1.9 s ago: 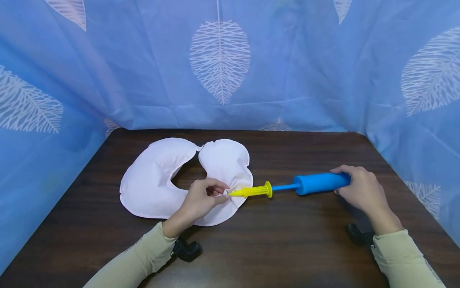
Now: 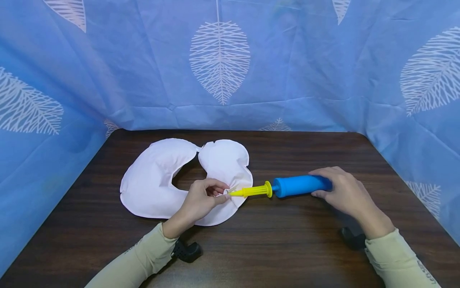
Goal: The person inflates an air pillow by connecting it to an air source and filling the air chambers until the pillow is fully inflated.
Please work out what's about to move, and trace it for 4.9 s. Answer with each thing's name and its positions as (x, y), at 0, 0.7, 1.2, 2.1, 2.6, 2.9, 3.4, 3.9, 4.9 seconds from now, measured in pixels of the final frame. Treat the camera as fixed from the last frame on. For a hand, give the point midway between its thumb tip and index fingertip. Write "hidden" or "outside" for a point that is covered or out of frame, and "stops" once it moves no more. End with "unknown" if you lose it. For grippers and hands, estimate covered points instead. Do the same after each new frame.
blue and yellow hand air pump: (290, 186) (324, 182) (310, 184) (302, 185) (324, 182) (319, 183) (289, 188) (285, 189) (324, 183)
right hand: (317, 184) (351, 179) (335, 181) (327, 182) (351, 179) (345, 180) (314, 185) (311, 187) (351, 180)

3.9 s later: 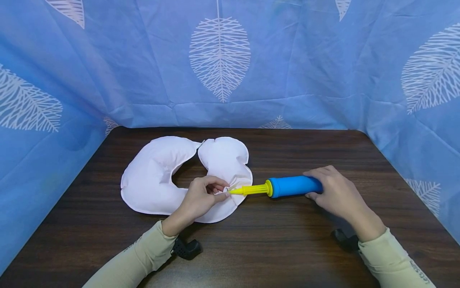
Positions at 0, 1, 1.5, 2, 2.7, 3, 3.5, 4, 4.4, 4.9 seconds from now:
blue and yellow hand air pump: (285, 186) (324, 181) (301, 184) (285, 186) (306, 183) (320, 181) (310, 183) (286, 186) (294, 184) (323, 180)
right hand: (311, 185) (351, 177) (326, 180) (311, 183) (334, 179) (349, 177) (338, 179) (313, 183) (323, 181) (353, 177)

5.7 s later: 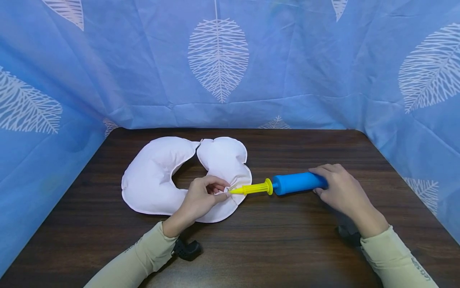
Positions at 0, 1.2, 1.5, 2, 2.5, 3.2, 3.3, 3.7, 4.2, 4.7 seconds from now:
blue and yellow hand air pump: (290, 184) (315, 181) (323, 181) (295, 183) (285, 185) (317, 180) (324, 180) (324, 181) (291, 183) (286, 184)
right hand: (318, 180) (347, 176) (356, 175) (324, 178) (313, 181) (349, 176) (357, 176) (356, 176) (321, 179) (315, 181)

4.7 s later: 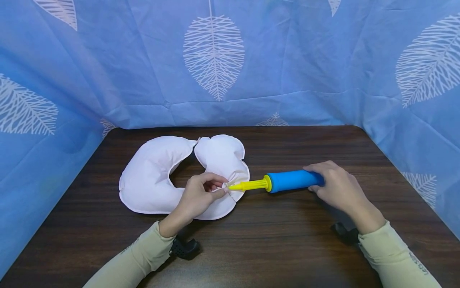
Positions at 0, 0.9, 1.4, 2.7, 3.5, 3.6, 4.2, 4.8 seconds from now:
blue and yellow hand air pump: (284, 182) (316, 177) (284, 182) (317, 176) (284, 181) (284, 181) (301, 178) (315, 176)
right hand: (313, 177) (346, 173) (313, 180) (346, 172) (309, 178) (310, 178) (329, 174) (343, 172)

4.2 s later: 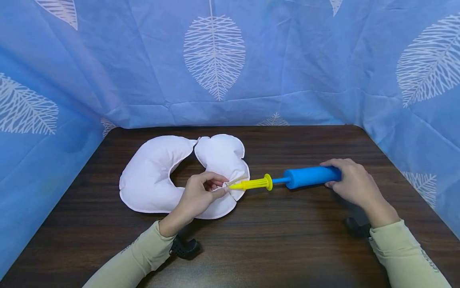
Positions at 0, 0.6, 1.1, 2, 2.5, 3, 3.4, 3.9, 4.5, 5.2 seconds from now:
blue and yellow hand air pump: (301, 178) (315, 176) (285, 179) (308, 176) (315, 175) (285, 180) (285, 180) (296, 177) (325, 174) (303, 176)
right hand: (329, 174) (343, 172) (312, 177) (337, 173) (344, 172) (311, 177) (309, 177) (324, 174) (355, 170) (331, 173)

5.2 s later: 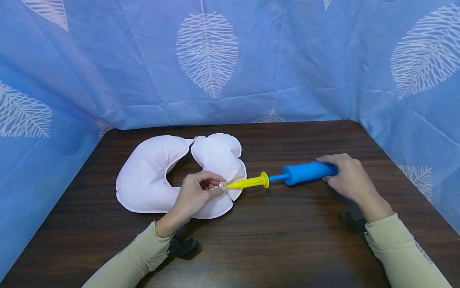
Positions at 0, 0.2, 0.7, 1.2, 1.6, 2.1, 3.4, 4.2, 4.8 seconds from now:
blue and yellow hand air pump: (300, 173) (283, 177) (282, 176) (307, 172) (319, 170) (317, 173) (296, 175) (321, 173) (297, 176)
right hand: (327, 168) (311, 171) (308, 172) (334, 168) (349, 166) (343, 168) (324, 169) (352, 168) (324, 172)

